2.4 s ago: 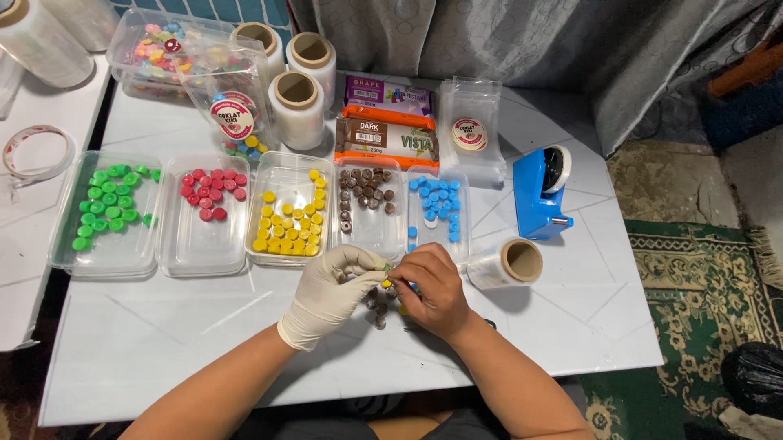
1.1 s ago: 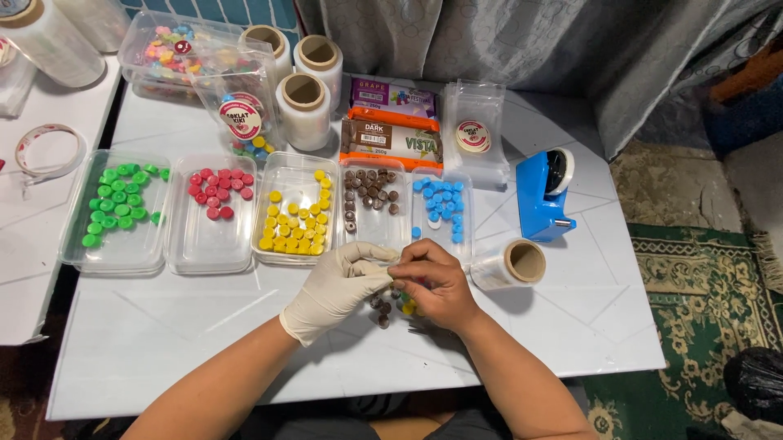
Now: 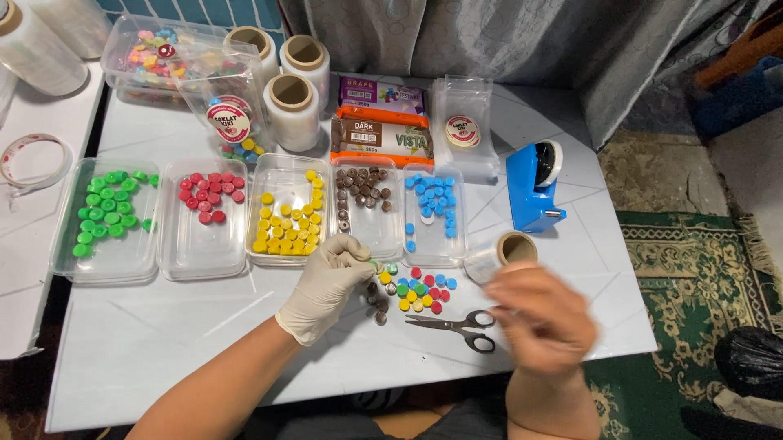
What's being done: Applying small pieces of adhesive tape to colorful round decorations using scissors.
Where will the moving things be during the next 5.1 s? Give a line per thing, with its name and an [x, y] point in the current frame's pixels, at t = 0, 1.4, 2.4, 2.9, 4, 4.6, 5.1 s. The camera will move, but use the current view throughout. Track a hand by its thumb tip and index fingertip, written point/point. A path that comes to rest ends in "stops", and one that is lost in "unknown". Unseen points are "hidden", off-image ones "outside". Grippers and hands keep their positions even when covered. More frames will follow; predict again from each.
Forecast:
green round candy: [373, 263] [374, 260] [356, 245] [367, 255] [369, 255] [375, 268] [377, 276]
left hand: [375, 267]/[361, 258] [376, 266]/[354, 255] [360, 248]/[342, 253] [368, 256]/[355, 264] [371, 257]/[360, 268] [386, 274]/[362, 273] [391, 290]/[371, 280]
right hand: [491, 308]/[494, 295] [551, 228]/[548, 231] [381, 247]/[379, 240] [385, 256]/[384, 253] [381, 259]/[373, 250] [379, 266]/[376, 258] [380, 273]/[375, 267]

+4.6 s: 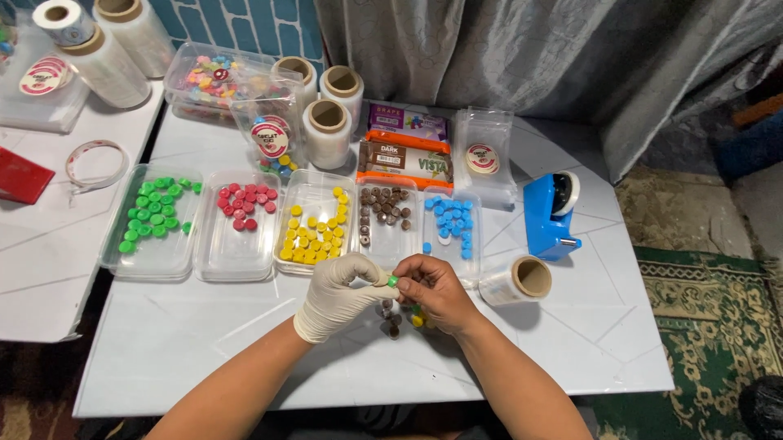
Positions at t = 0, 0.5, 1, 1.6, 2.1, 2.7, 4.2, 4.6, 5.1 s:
green round candy: [393, 281] [394, 289] [393, 280] [403, 261] hidden hidden [395, 271] [397, 276] [430, 257]
left hand: [403, 287]/[380, 283] [406, 303]/[388, 292] [401, 288]/[393, 282] [398, 280]/[394, 267] [400, 267]/[393, 259] [401, 262]/[399, 268] [400, 274]/[397, 272] [397, 271]/[394, 280] [391, 266]/[393, 272]
right hand: [396, 280]/[393, 272] [397, 286]/[392, 281] [398, 280]/[390, 272] [405, 263]/[400, 255] [397, 276]/[389, 269] [398, 274]/[395, 252] [400, 274]/[393, 263] [399, 277]/[393, 254] [440, 251]/[422, 261]

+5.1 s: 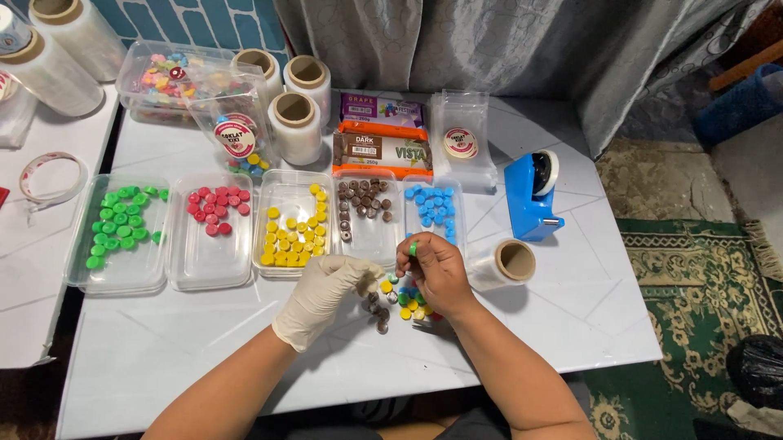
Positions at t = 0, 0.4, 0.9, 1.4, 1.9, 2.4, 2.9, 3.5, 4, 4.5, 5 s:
green round candy: [412, 249] [411, 247] [417, 242] [412, 244] [407, 245] hidden hidden hidden [423, 239] [428, 240] [398, 269]
right hand: [422, 242]/[404, 253] [417, 242]/[405, 235] [424, 236]/[414, 235] [420, 242]/[409, 254] [417, 243]/[393, 235] [428, 232]/[416, 252] [407, 249]/[403, 248] [428, 236]/[409, 252] [428, 235]/[412, 233] [429, 239]/[418, 245] [401, 269]/[391, 261]

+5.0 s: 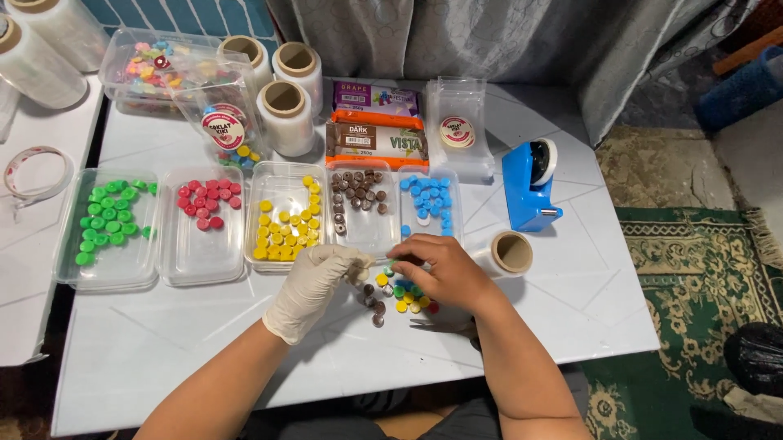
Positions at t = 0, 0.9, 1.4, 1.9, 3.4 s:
left hand: [361, 253]/[367, 259] [365, 254]/[368, 254] [365, 254]/[369, 255] [366, 254]/[369, 257] [297, 311]/[299, 314]
right hand: [396, 262]/[386, 254] [463, 278]/[457, 264] [418, 302]/[420, 286] [413, 302]/[408, 288] [463, 319]/[464, 309]

